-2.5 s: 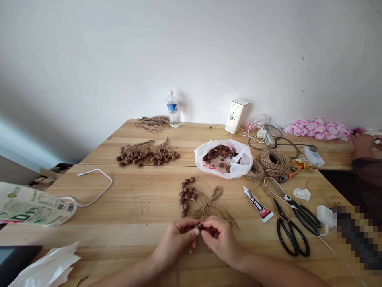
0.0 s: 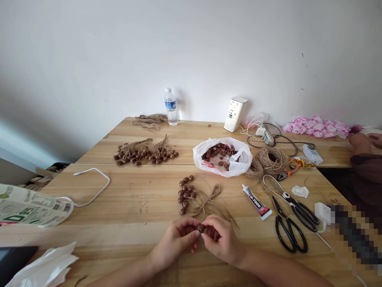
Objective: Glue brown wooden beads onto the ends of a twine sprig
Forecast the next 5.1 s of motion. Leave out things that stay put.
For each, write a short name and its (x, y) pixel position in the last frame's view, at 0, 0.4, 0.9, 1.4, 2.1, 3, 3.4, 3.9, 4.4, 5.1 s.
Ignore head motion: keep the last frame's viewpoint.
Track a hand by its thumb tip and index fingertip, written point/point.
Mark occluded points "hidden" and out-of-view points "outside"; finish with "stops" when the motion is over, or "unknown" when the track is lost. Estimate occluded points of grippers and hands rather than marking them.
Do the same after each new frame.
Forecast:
left hand: (201, 232)/(201, 229) (203, 233)/(202, 231) (203, 235)/(202, 234) (202, 233)/(203, 232) (201, 236)/(207, 230) (200, 231)/(205, 232) (200, 229)/(205, 232) (200, 228)/(205, 228) (200, 227)/(204, 218) (200, 231)/(205, 227)
right hand: (204, 235)/(201, 229) (205, 236)/(201, 227) (206, 236)/(201, 232) (205, 235)/(200, 229) (204, 234)/(201, 232) (199, 231)/(202, 243) (197, 230)/(200, 241) (197, 229)/(200, 241) (202, 230)/(201, 229) (203, 231)/(202, 229)

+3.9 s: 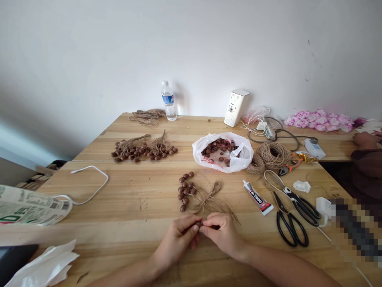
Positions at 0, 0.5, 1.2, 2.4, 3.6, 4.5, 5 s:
B-7000 glue tube: (258, 199) (258, 199) (258, 199) (258, 199) (255, 195) (219, 221) (218, 223)
left hand: (201, 224)/(206, 224) (201, 224)/(204, 214) (201, 228)/(206, 223) (202, 228)/(204, 229) (197, 224)/(199, 220) stops
right hand: (198, 226)/(201, 238) (203, 226)/(202, 225) (204, 227)/(203, 225) (202, 227)/(201, 233) (244, 191)/(248, 191) (220, 225)/(217, 223) (216, 228)/(215, 224)

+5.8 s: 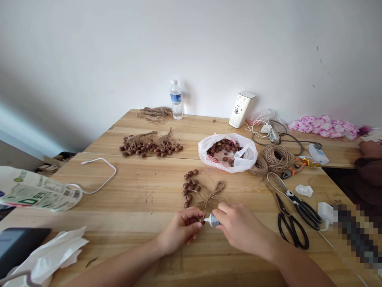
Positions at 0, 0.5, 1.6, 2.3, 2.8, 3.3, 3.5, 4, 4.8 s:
B-7000 glue tube: (222, 220) (222, 220) (223, 220) (222, 220) (222, 220) (222, 220) (222, 220) (221, 222) (238, 214)
right hand: (219, 225)/(219, 221) (220, 225)/(218, 221) (220, 226)/(218, 220) (219, 225)/(217, 221) (220, 226)/(217, 220) (219, 225)/(216, 219) (219, 225)/(217, 219) (217, 227)/(216, 222) (234, 219)/(231, 217)

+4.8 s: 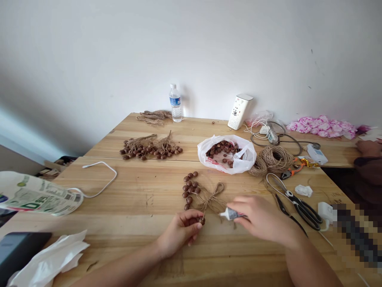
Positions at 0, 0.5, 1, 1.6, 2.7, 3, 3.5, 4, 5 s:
B-7000 glue tube: (237, 214) (263, 195) (273, 205) stops
left hand: (204, 225)/(204, 217) (203, 222)/(204, 217) (203, 221)/(205, 217) (204, 224)/(204, 221) (196, 224)/(200, 222) (195, 224)/(197, 225) (191, 225)/(196, 215) (185, 233)/(192, 238) (188, 222)/(193, 216)
right hand: (233, 220)/(230, 218) (260, 193)/(256, 189) (202, 224)/(204, 219) (205, 223)/(204, 222) (220, 208)/(214, 207) (224, 202)/(219, 202) (224, 200)/(219, 199) (220, 204)/(215, 203) (220, 206)/(214, 205)

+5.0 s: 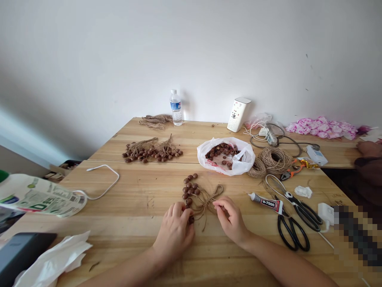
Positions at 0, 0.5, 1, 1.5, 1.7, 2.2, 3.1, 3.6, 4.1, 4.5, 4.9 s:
left hand: (188, 223)/(193, 217) (187, 215)/(190, 214) (182, 203)/(187, 197) (181, 205)/(189, 203) (185, 207)/(192, 201) (198, 243)/(209, 237) (202, 250)/(210, 248) (203, 249)/(208, 246) stops
right hand: (219, 207)/(213, 206) (218, 207)/(213, 207) (224, 197)/(220, 196) (236, 184)/(235, 193) (239, 170)/(232, 179) (223, 165)/(225, 160) (226, 165)/(228, 160) (227, 169)/(229, 165) unknown

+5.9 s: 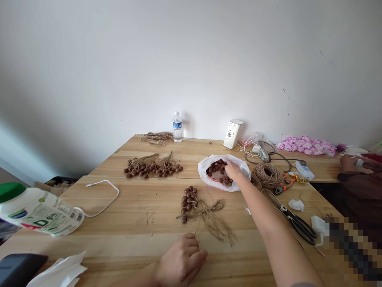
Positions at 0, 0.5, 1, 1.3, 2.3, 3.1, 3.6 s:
B-7000 glue tube: (249, 211) (249, 211) (249, 211) (249, 211) (259, 215) (231, 211) (221, 206)
hollow brown bead half: hidden hidden hidden (205, 243) (208, 255) (202, 235) (203, 238)
left hand: (204, 265)/(214, 262) (205, 266)/(213, 264) (212, 258)/(211, 266) (209, 248)/(211, 242) (208, 257)/(211, 250) (201, 241)/(203, 229) (201, 241)/(204, 235)
right hand: (224, 170)/(225, 167) (225, 162)/(224, 161) (207, 258)/(196, 239) (213, 255)/(201, 232) (260, 212)/(255, 210) (229, 229)/(217, 208) (215, 226)/(211, 220)

